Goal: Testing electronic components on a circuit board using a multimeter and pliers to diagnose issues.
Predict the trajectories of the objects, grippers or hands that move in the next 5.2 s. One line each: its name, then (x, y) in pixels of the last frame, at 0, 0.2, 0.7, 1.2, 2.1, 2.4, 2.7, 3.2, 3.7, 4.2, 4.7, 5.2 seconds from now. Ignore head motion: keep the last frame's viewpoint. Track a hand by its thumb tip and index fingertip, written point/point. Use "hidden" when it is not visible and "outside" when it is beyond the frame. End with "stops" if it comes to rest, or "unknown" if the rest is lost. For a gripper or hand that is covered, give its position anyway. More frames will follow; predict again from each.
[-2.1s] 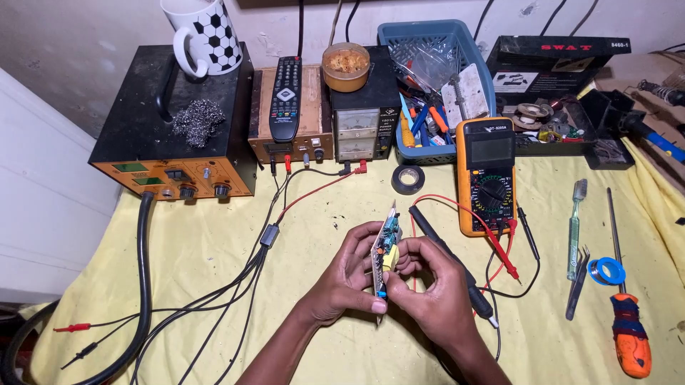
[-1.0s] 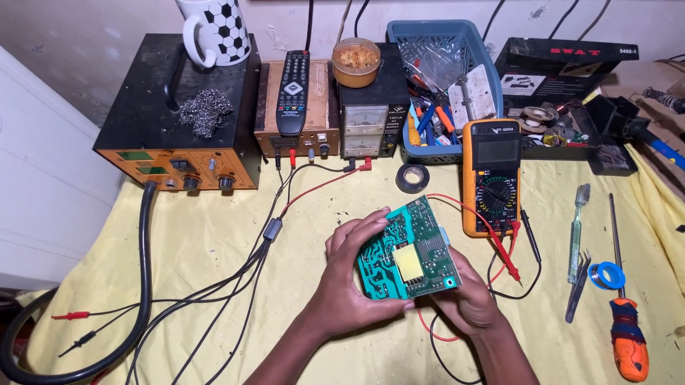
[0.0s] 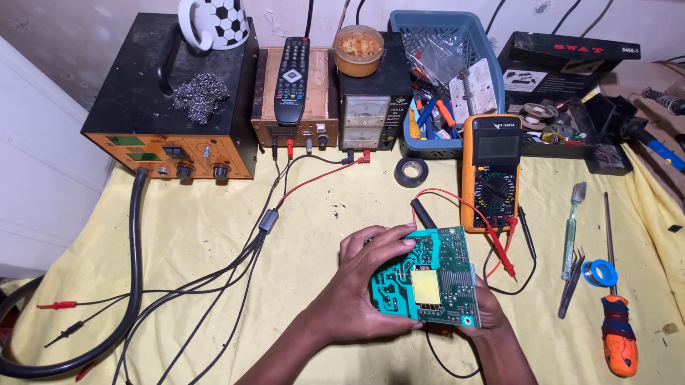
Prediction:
circuit board with yellow transformer: (424, 277) (423, 277) (424, 278) (427, 281) (435, 280) (432, 278) (428, 277) (414, 256) (403, 250) (417, 255) stops
left hand: (418, 329)/(412, 247) (418, 327)/(412, 247) (420, 322)/(414, 249) (421, 322)/(417, 255) (421, 332)/(412, 261) (421, 330)/(413, 262) (423, 331)/(413, 263) (417, 300)/(390, 244) (387, 254)/(382, 223) (385, 260)/(391, 230) (389, 267)/(393, 233) (387, 268)/(391, 232)
right hand: (460, 284)/(432, 257) (459, 285)/(432, 255) (450, 288)/(428, 247) (459, 297)/(436, 264) (432, 254)/(415, 242) (423, 242)/(405, 232) (412, 231)/(381, 217) (451, 244)/(416, 232) (437, 246)/(428, 227) (410, 263)/(434, 230) stops

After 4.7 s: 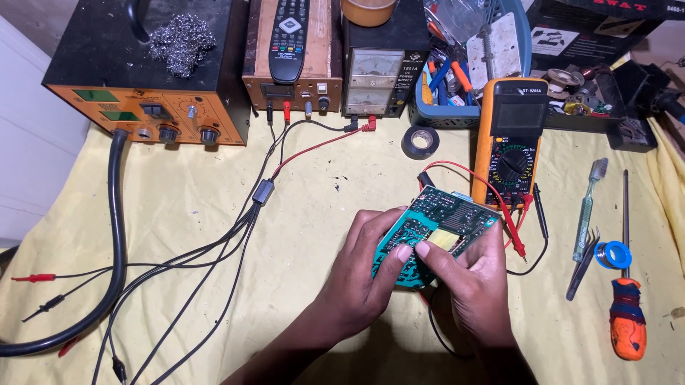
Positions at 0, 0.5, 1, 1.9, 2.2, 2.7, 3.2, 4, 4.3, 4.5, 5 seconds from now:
circuit board with yellow transformer: (433, 235) (432, 236) (434, 237) (436, 236) (434, 234) (433, 233) (433, 234) (420, 228) stops
left hand: (401, 249)/(405, 210) (399, 250)/(403, 209) (400, 251)/(403, 210) (402, 251)/(402, 210) (402, 250)/(400, 210) (400, 249)/(402, 208) (402, 249)/(400, 208) (390, 235)/(391, 204) stops
right hand: (421, 243)/(448, 210) (419, 246)/(444, 212) (420, 245)/(445, 211) (420, 244)/(449, 214) (419, 242)/(448, 211) (421, 239)/(439, 204) (422, 240)/(441, 206) (419, 240)/(434, 202) (416, 238)/(431, 206) (416, 236)/(428, 208) (417, 235)/(425, 202)

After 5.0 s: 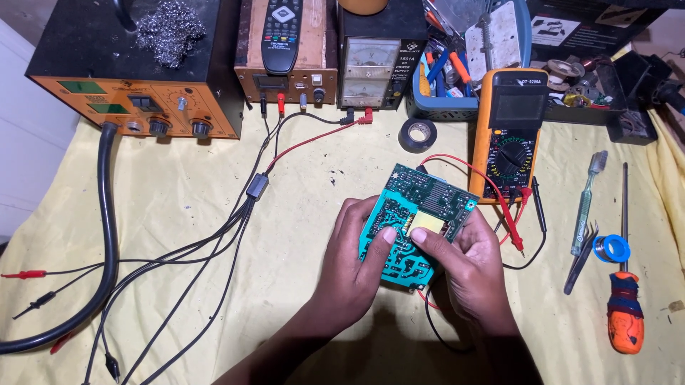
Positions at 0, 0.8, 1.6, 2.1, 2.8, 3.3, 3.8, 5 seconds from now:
circuit board with yellow transformer: (415, 226) (444, 227) (426, 243) (398, 219) (393, 234) (393, 206) (390, 200) (393, 206)
dark metal tweezers: (579, 261) (579, 261) (579, 261) (579, 261) (579, 261) (579, 261) (596, 241) (510, 240)
left hand: (387, 229)/(390, 198) (395, 235)/(391, 205) (383, 262)/(392, 259) (370, 236)/(377, 230) (370, 205)/(374, 203) (371, 211)/(360, 201) (373, 211)/(365, 188) (372, 211)/(369, 189)
right hand: (415, 230)/(424, 197) (429, 243)/(451, 216) (427, 269)/(458, 249) (469, 216)/(432, 193) (494, 219)/(491, 189) (596, 266)/(607, 247) (584, 258)/(596, 237) (516, 258)/(502, 232)

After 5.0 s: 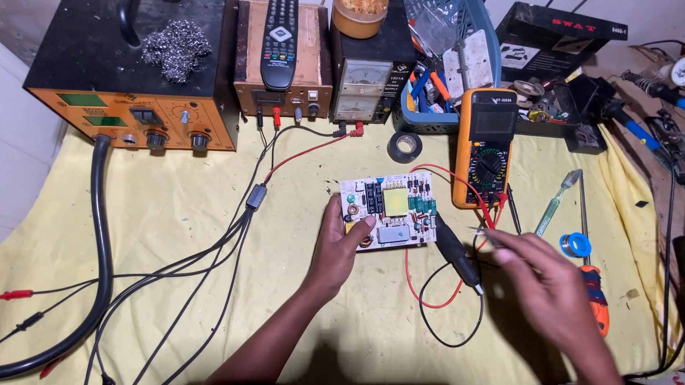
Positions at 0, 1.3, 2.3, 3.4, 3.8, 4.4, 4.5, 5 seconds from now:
circuit board with yellow transformer: (389, 212) (387, 217) (390, 218) (388, 212) (385, 204) (384, 200) (386, 199) (378, 199)
dark metal tweezers: (495, 238) (400, 224) (400, 238) (543, 238) stops
blue-handled cutting pliers: (421, 84) (421, 84) (421, 84) (421, 84) (421, 81) (440, 40) (453, 20) (464, 146)
left hand: (370, 217)/(365, 197) (375, 223)/(370, 209) (373, 223)/(370, 208) (383, 225)/(366, 202) (380, 220)/(360, 201) (382, 219)/(361, 200) (384, 219)/(359, 199) (380, 223)/(349, 198)
right hand: (500, 255)/(485, 233) (426, 229)/(413, 228) (431, 244)/(416, 250) (483, 97)/(476, 97) (433, 77)/(445, 62) (450, 48)/(454, 40) (468, 23)/(475, 13) (458, 179)/(449, 116)

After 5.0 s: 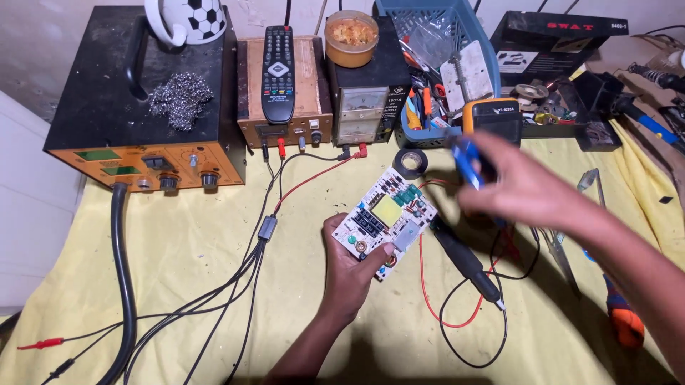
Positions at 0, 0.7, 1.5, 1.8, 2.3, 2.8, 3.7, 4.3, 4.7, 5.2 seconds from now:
circuit board with yellow transformer: (384, 222) (376, 219) (376, 219) (375, 219) (376, 219) (377, 215) (375, 212) stops
blue-handled cutting pliers: (467, 164) (417, 238) (407, 236) (401, 236) (404, 232) (410, 238) (401, 233) (395, 234) (387, 232) (390, 230)
left hand: (389, 248)/(356, 224) (392, 248)/(350, 223) (396, 253)/(355, 229) (394, 252)/(355, 231) (391, 253)/(353, 226) (390, 246)/(352, 212) (391, 246)/(363, 212) (390, 246)/(358, 212) (383, 243)/(354, 214) (385, 243)/(354, 208)
right hand: (463, 199)/(448, 135) (429, 257)/(433, 235) (418, 256)/(423, 233) (412, 264)/(416, 227) (424, 252)/(419, 230) (420, 260)/(425, 227) (414, 261)/(423, 223) (401, 257)/(412, 224) (389, 250)/(404, 229) (404, 242)/(413, 237)

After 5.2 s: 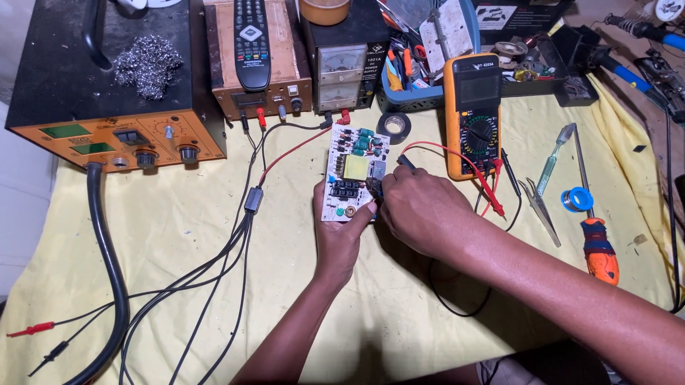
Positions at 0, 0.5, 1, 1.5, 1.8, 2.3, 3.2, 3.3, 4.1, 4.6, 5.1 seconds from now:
circuit board with yellow transformer: (355, 175) (363, 174) (364, 176) (364, 182) (365, 185) (367, 185) (367, 179) (367, 179) (367, 183) stops
blue-handled cutting pliers: (377, 190) (401, 196) (408, 189) (400, 161) (388, 162) (385, 159) (404, 196) (402, 195) (398, 182) (386, 193) (422, 190)
left hand: (373, 205)/(340, 173) (379, 198)/(358, 169) (374, 198)/(356, 170) (378, 199)/(362, 173) (380, 204)/(366, 179) (382, 205)/(368, 182) (371, 198)/(361, 174) (371, 197)/(359, 173) (379, 201)/(362, 180) stops
right hand: (392, 201)/(399, 196) (408, 206)/(402, 211) (427, 207)/(422, 183) (394, 175)/(376, 146) (377, 186)/(379, 152) (380, 176)/(383, 160) (408, 210)/(412, 177) (407, 212)/(414, 183) (407, 195)/(400, 182) (405, 193)/(419, 191) (400, 181)/(411, 194)

